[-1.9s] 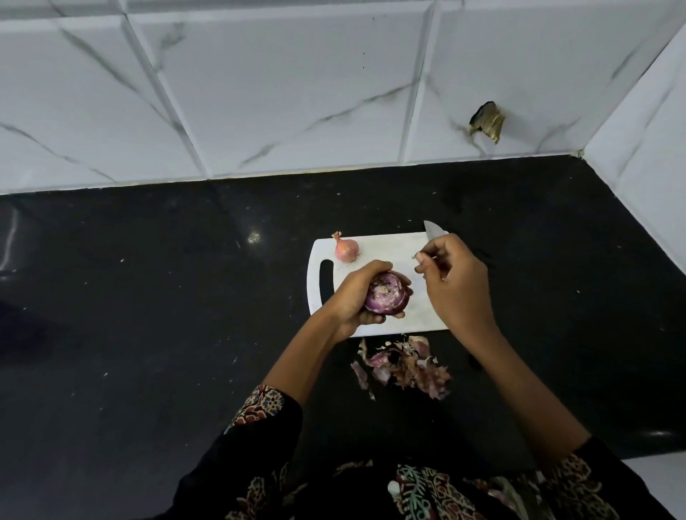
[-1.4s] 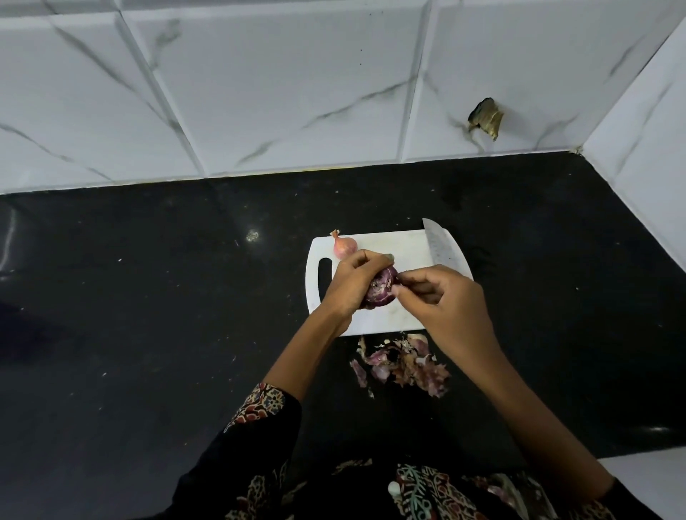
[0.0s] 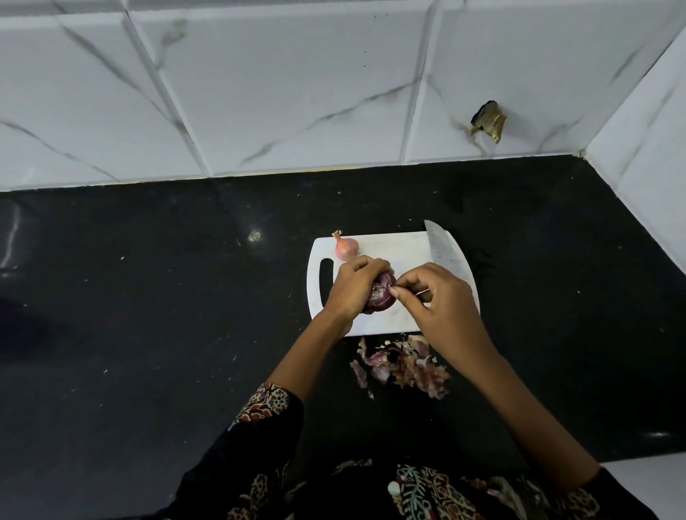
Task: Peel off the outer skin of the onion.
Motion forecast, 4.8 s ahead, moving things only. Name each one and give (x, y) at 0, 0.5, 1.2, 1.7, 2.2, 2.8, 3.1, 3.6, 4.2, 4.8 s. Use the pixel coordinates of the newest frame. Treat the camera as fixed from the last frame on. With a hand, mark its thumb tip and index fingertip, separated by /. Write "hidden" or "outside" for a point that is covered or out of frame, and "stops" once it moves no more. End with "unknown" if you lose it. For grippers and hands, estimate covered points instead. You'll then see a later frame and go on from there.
large purple onion: (381, 291) (381, 290) (377, 285) (388, 282) (388, 279) (392, 278) (390, 279) (390, 281) (383, 282) (383, 282)
left hand: (385, 262)/(392, 272) (384, 261)/(393, 274) (360, 248)/(396, 268) (381, 260)/(400, 257) (358, 232)/(407, 254) (372, 230)/(408, 255) (371, 231)/(406, 257) (375, 232)/(406, 261) (367, 232)/(400, 260) (364, 232)/(400, 259)
right hand: (392, 287)/(395, 287) (392, 293)/(395, 283) (409, 326)/(411, 323) (415, 339)/(403, 338) (404, 274)/(406, 267) (402, 270)/(401, 267) (407, 269)/(405, 266) (404, 272)/(404, 269) (398, 278)/(396, 272) (401, 280)/(400, 270)

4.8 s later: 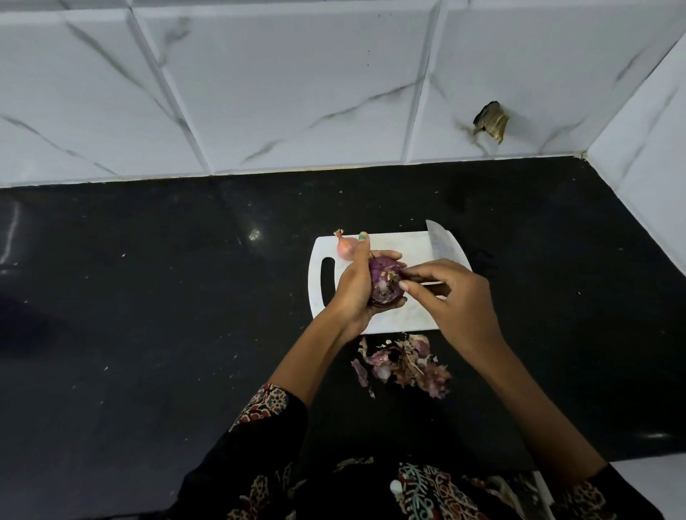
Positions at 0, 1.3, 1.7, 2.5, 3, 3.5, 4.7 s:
large purple onion: (386, 281) (389, 290) (391, 278) (381, 272) (365, 270) (382, 275) (363, 268)
left hand: (367, 231)/(402, 258) (380, 232)/(411, 274) (389, 247)/(405, 258) (375, 247)/(390, 251) (366, 239)/(372, 245) (387, 247)/(395, 251) (365, 240)/(370, 243)
right hand: (404, 280)/(402, 269) (410, 272)/(409, 270) (402, 269)/(405, 276) (384, 293)/(385, 293) (411, 325)/(411, 331) (386, 274)/(389, 258) (415, 340)/(419, 350)

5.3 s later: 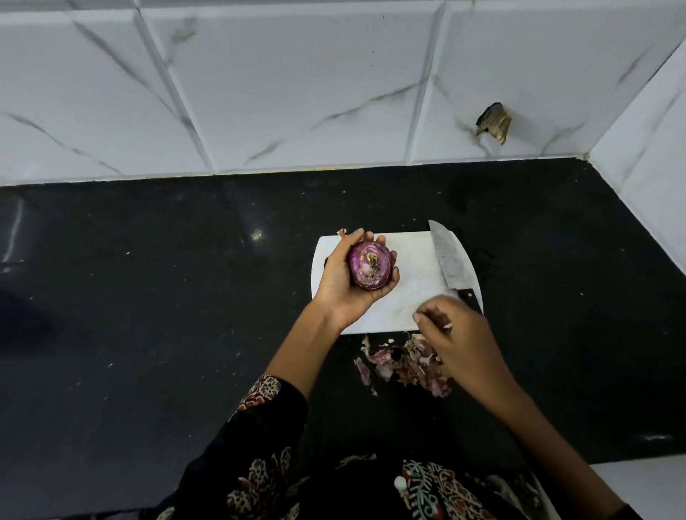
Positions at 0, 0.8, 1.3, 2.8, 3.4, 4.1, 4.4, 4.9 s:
large purple onion: (370, 265) (382, 273) (384, 279) (381, 284) (380, 280) (383, 279) (382, 277) (386, 272)
left hand: (372, 232)/(376, 239) (387, 240)/(392, 248) (393, 246)/(403, 257) (380, 247)/(396, 262) (384, 241)/(400, 262) (383, 238)/(398, 258) (378, 237)/(394, 259) (380, 232)/(396, 253)
right hand: (416, 314)/(416, 321) (394, 271)/(392, 265) (397, 271)/(397, 270) (395, 273)/(400, 281) (391, 277)/(392, 279) (395, 275)/(392, 270) (394, 286)/(398, 285) (391, 271)/(397, 269)

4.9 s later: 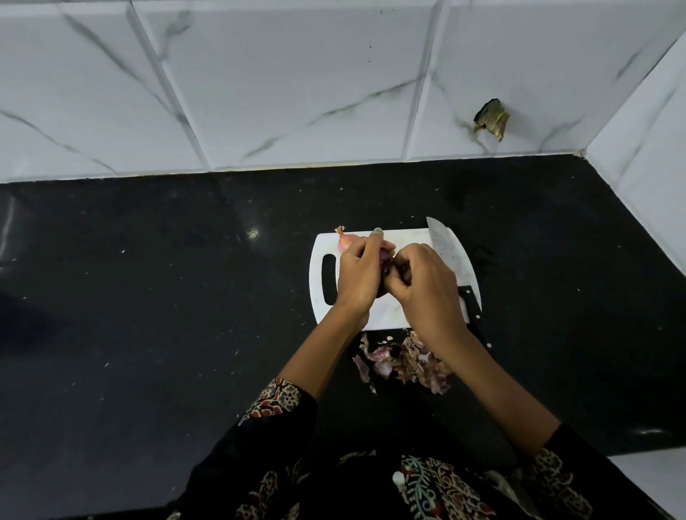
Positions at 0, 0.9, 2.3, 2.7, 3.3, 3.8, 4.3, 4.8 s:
left hand: (379, 229)/(395, 250) (367, 232)/(380, 248) (372, 225)/(401, 255) (370, 223)/(398, 251) (371, 222)/(403, 253) (374, 231)/(399, 256) (371, 228)/(398, 253) (393, 237)/(402, 256)
right hand: (390, 268)/(396, 267) (383, 306)/(391, 304) (397, 266)/(397, 265) (398, 259)/(395, 254) (398, 268)/(402, 268) (405, 268)/(406, 268) (390, 264)/(388, 256) (395, 260)/(394, 259)

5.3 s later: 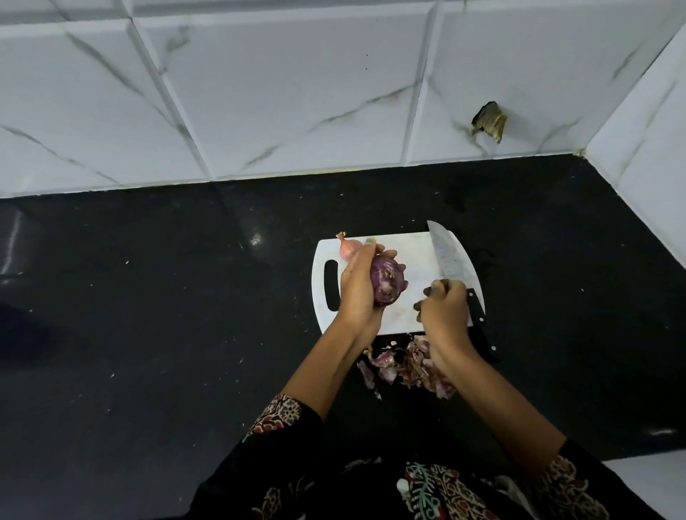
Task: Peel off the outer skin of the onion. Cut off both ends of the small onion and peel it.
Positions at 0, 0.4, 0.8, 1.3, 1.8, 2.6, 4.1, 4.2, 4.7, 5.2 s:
large purple onion: (387, 280) (371, 270) (373, 272) (379, 274) (390, 267) (401, 271) (361, 302) (360, 302) (365, 305) (365, 305)
small pink onion: (349, 249) (349, 249) (349, 249) (349, 249) (349, 249) (349, 249) (349, 249) (349, 249) (349, 249) (351, 234)
left hand: (378, 241)/(388, 254) (350, 229)/(373, 244) (352, 232)/(375, 245) (356, 231)/(378, 250) (347, 224)/(395, 230) (387, 241)/(403, 239) (348, 299)/(354, 279) (349, 299)/(353, 278) (340, 274)/(340, 259) (354, 249)/(353, 248)
right hand: (437, 282)/(430, 282) (400, 341)/(410, 347) (409, 321)/(412, 313) (376, 286)/(391, 253) (379, 279)/(391, 241) (411, 276)/(398, 250) (356, 315)/(363, 279) (357, 315)/(364, 277) (378, 280)/(379, 274) (352, 243)/(352, 236)

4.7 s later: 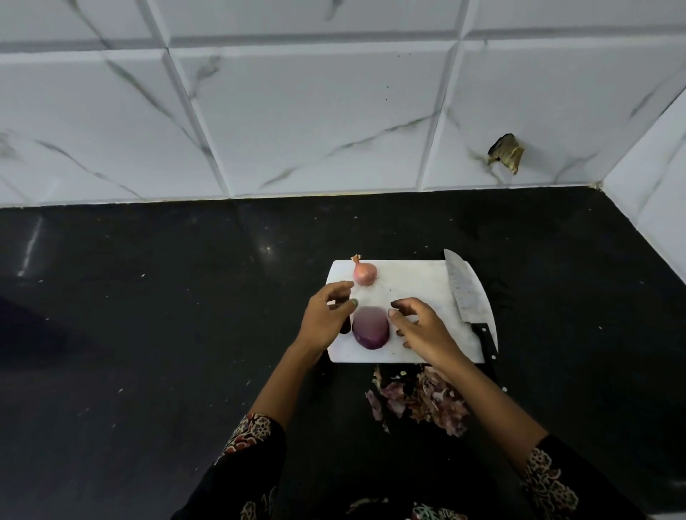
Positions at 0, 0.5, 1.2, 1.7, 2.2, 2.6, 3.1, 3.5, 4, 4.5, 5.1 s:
small pink onion: (364, 273) (367, 264) (421, 296) (426, 299) (426, 300) (427, 301) (428, 300) (431, 300) (429, 300) (431, 300) (426, 304)
black-handled kitchen knife: (474, 312) (474, 312) (474, 312) (466, 306) (487, 313) (480, 325) (451, 321) (448, 317) (442, 306) (441, 301) (443, 314)
left hand: (352, 300)/(353, 285) (367, 275)/(366, 273) (424, 307)/(419, 295) (423, 308)/(420, 295) (425, 307)/(421, 299) (427, 306)/(423, 297) (423, 308)/(423, 303) (423, 303)/(426, 302) (425, 303)/(426, 304) (427, 302)/(427, 306) (422, 309)/(427, 301)
right hand: (390, 308)/(391, 302) (365, 269)/(365, 261) (430, 306)/(424, 317) (460, 326)/(473, 311) (499, 294)/(470, 308) (483, 319)/(452, 327) (452, 336)/(460, 292) (458, 341)/(457, 285) (453, 343)/(450, 284) (451, 338)/(450, 282) (454, 354)/(453, 293)

